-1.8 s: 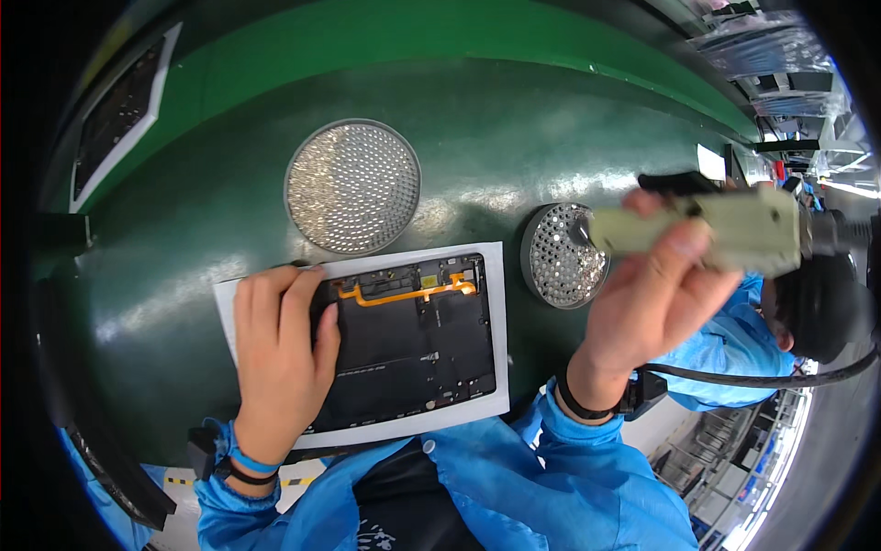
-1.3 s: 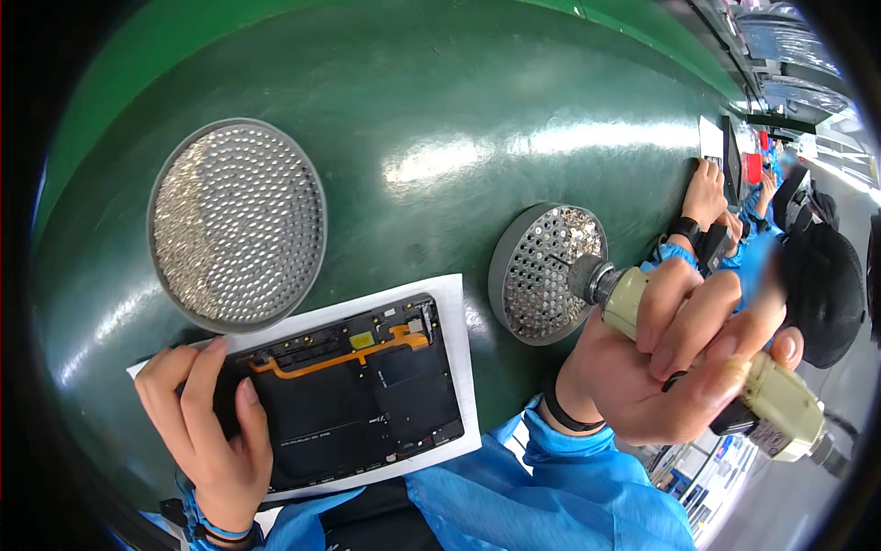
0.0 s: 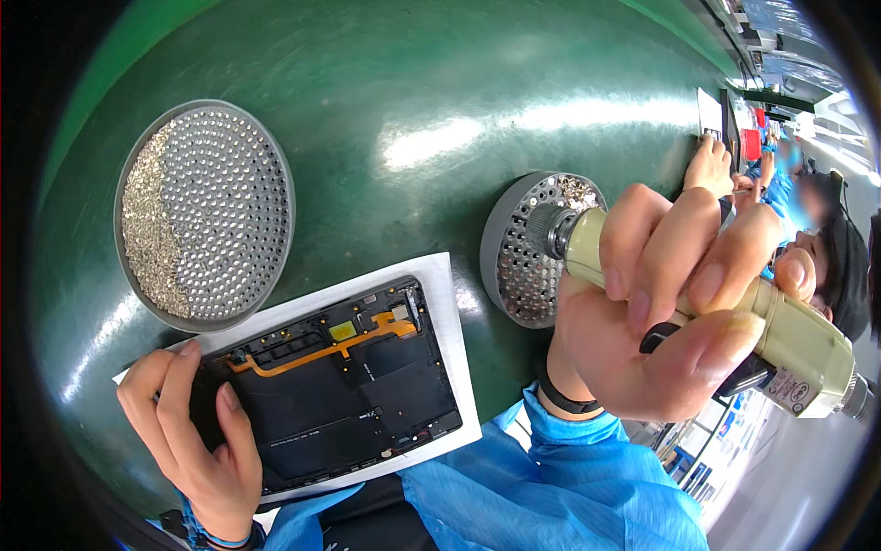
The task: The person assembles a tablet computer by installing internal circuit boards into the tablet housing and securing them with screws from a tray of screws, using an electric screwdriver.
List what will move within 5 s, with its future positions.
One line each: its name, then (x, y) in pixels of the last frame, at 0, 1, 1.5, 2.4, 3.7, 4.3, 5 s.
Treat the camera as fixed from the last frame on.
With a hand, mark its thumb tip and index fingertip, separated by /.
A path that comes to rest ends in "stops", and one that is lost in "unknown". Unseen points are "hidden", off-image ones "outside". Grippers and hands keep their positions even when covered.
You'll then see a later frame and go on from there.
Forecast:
cream electric screwdriver: (709, 306) (677, 378) (680, 357) (651, 396) (670, 356) (639, 457) (589, 464)
left hand: (210, 393)/(186, 348) (227, 394)/(193, 350) (231, 394)/(194, 345) (247, 399)/(238, 358) (261, 422)/(240, 368) (270, 413)/(250, 365) (281, 418)/(262, 374)
right hand: (746, 389)/(795, 290) outside/(740, 473) outside/(707, 479) unknown

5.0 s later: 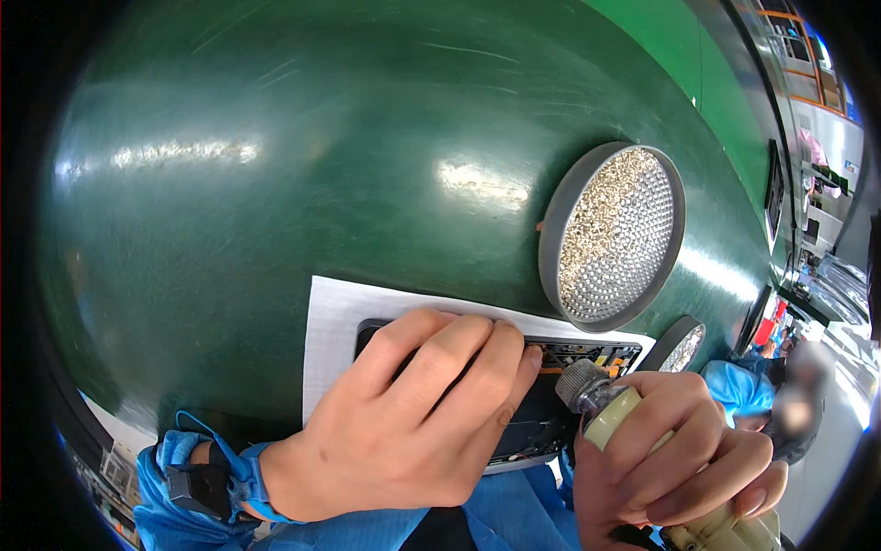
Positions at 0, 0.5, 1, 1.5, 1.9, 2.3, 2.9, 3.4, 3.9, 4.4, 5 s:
cream electric screwdriver: (674, 475) (683, 468) (731, 427) (727, 436) (711, 495) (698, 469) (701, 457) (711, 381) (789, 357) stops
black tablet housing with orange cable: (530, 399) (530, 399) (530, 399) (530, 399) (530, 399) (530, 399) (530, 399) (518, 441) (533, 457) hidden hidden
white protective sheet: (502, 386) (502, 386) (502, 386) (502, 386) (502, 386) (502, 386) (502, 386) (513, 437) (525, 451) hidden hidden
left hand: (489, 398)/(524, 354) (492, 397)/(527, 348) (464, 409)/(518, 354) (468, 411)/(520, 358) (498, 400)/(522, 367) (511, 404)/(528, 374) (531, 401)/(547, 373) (360, 397)/(329, 350) (338, 374)/(312, 316) (414, 208)/(457, 148) (447, 262)/(482, 233)
right hand: outside/(786, 497) outside/(799, 488) (735, 524)/(806, 408) (723, 529)/(798, 416) outside/(768, 520) outside/(785, 500) outside/(752, 508) (638, 451)/(690, 407) (615, 397)/(619, 393) outside (742, 89)/(748, 102)

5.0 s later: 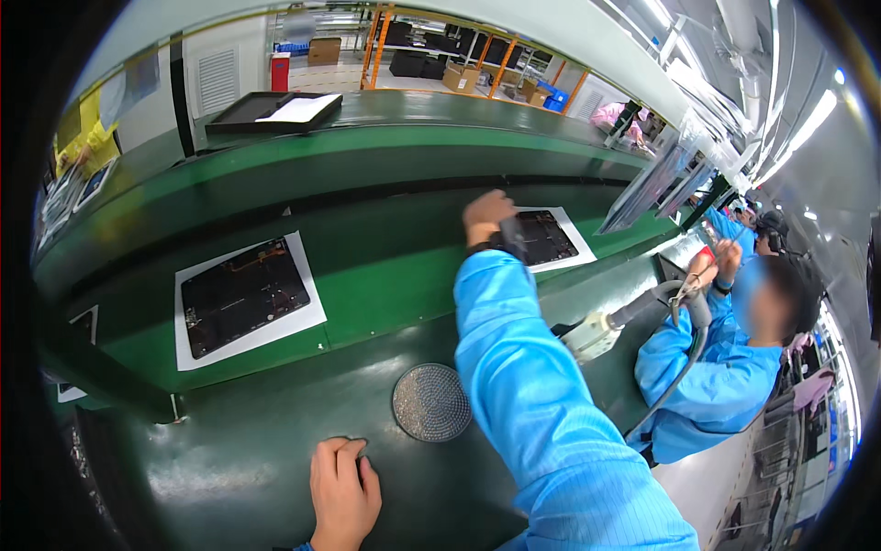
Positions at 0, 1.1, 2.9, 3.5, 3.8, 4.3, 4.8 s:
black tablet housing with orange cable: (541, 237) (460, 206) (480, 540) (466, 516) (477, 508) (478, 507) (481, 488)
white protective sheet: (548, 240) (469, 237) (490, 515) (466, 511) (477, 503) (474, 506) (478, 488)
left hand: (362, 466)/(360, 449) (379, 445)/(377, 433) outside/(402, 547) outside/(392, 542) outside/(382, 546) (404, 543)/(383, 531) (395, 521)/(372, 500)
right hand: (483, 202)/(494, 202) (503, 198)/(507, 199) (547, 486)/(571, 456) (536, 463)/(535, 472) (546, 462)/(548, 469) (542, 465)/(553, 462) (546, 420)/(590, 372)

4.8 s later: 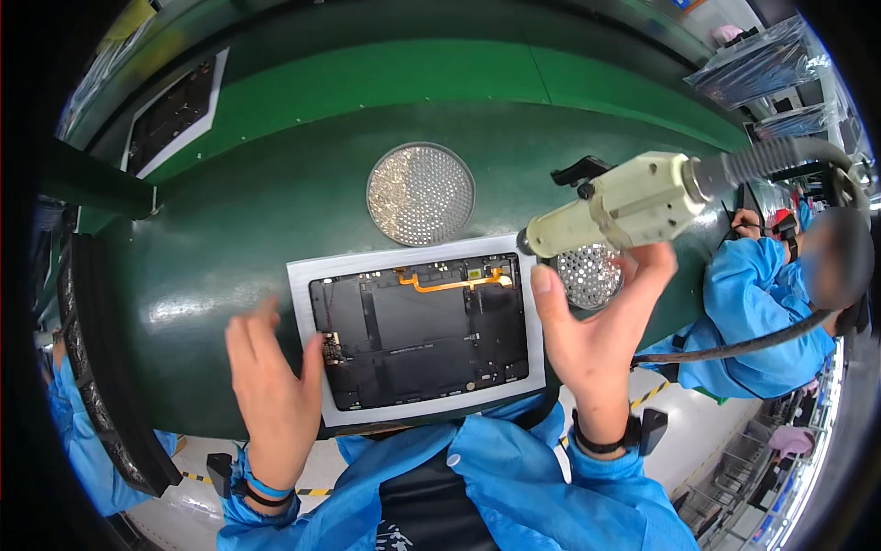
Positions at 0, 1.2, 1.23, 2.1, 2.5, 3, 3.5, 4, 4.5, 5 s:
cream electric screwdriver: (619, 207) (648, 283) (647, 282) (661, 296) (591, 261) (647, 275) (626, 267) (594, 255) (588, 252) (572, 241)
left hand: (309, 341)/(284, 305) (351, 309)/(358, 268) (351, 309)/(359, 268) (370, 314)/(373, 265) (394, 325)/(385, 264) (463, 311)/(484, 269) (477, 310)/(504, 274) (468, 324)/(495, 288) stops
right hand: (537, 267)/(621, 222) (638, 305)/(675, 255) (638, 304)/(674, 254) (658, 343)/(687, 263) (564, 307)/(607, 218) (661, 302)/(670, 211) (637, 306)/(652, 193) (567, 253)/(618, 210) (554, 247)/(594, 187) (546, 289)/(584, 194)

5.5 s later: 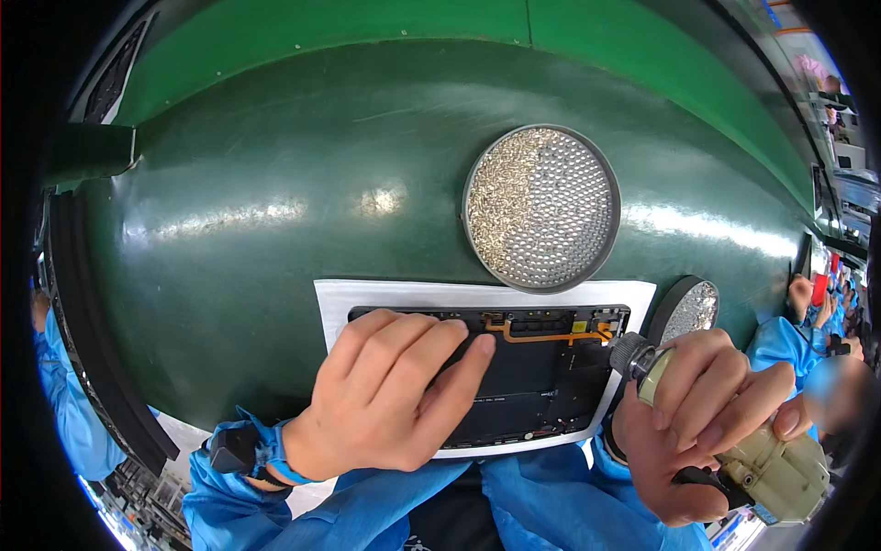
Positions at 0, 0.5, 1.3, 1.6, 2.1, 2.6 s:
cream electric screwdriver: (736, 434) (721, 419) (716, 416) (724, 401) (677, 348) (669, 352)
right hand: (673, 542)/(783, 421) (667, 531)/(782, 414) outside/(811, 412) outside/(819, 391) (624, 525)/(758, 318) (612, 519)/(758, 332)

